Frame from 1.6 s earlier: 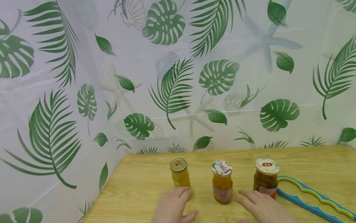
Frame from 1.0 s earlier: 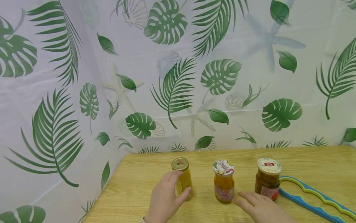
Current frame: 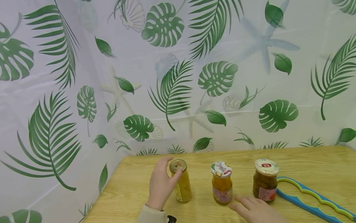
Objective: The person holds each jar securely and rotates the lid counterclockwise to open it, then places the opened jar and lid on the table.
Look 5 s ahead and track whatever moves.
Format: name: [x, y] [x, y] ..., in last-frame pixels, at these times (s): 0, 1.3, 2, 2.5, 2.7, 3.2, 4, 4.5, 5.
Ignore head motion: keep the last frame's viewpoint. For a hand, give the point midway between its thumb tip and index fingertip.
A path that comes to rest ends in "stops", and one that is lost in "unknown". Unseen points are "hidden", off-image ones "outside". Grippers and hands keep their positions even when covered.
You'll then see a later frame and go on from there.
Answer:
left hand: [183, 158] [188, 159] [188, 160] [190, 164] stops
right hand: [231, 208] [230, 209] [230, 210] [230, 210] [230, 210] [235, 204] [257, 185] [271, 176] [289, 178]

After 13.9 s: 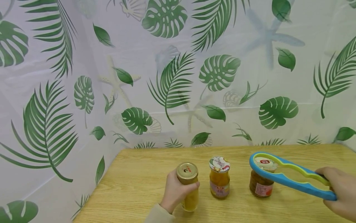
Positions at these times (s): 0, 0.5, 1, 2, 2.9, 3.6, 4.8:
slim glass jar of yellow fruit: [189, 194] [194, 197] [201, 201] [205, 204] [207, 204] [210, 207] [212, 210]
gold metal jar lid: [187, 171] [193, 174] [199, 178] [203, 179] [205, 180] [208, 179] [211, 182]
blue and green jar opener: [295, 175] [288, 180] [279, 183] [256, 178] [243, 174] [222, 174] [214, 181]
left hand: [201, 170] [206, 173] [212, 177] [216, 178] [219, 178] [222, 178] [225, 182]
right hand: [314, 179] [305, 183] [295, 184] [273, 179] [255, 174] [241, 173] [233, 177]

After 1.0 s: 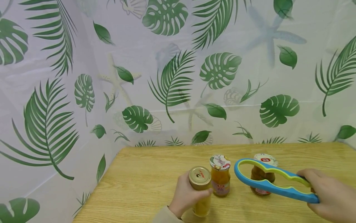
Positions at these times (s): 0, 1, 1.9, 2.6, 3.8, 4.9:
slim glass jar of yellow fruit: [201, 199] [205, 202] [208, 202] [210, 205] [213, 208] [213, 210]
gold metal jar lid: [200, 176] [204, 178] [206, 178] [209, 177] [212, 181] [213, 182]
blue and green jar opener: [279, 181] [257, 177] [243, 172] [223, 172] [215, 179] [215, 181]
left hand: [213, 175] [217, 176] [219, 176] [222, 176] [225, 180] [226, 181]
right hand: [295, 182] [274, 177] [256, 173] [242, 171] [234, 175] [236, 177]

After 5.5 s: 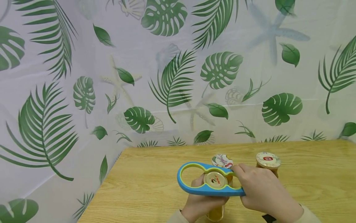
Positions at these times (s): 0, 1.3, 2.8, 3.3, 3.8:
slim glass jar of yellow fruit: hidden [219, 203] [220, 207] [220, 210] [220, 213]
gold metal jar lid: [215, 181] [220, 178] [221, 183] [220, 185] [220, 188]
blue and green jar opener: [217, 180] [222, 178] [222, 182] [222, 185] [222, 188]

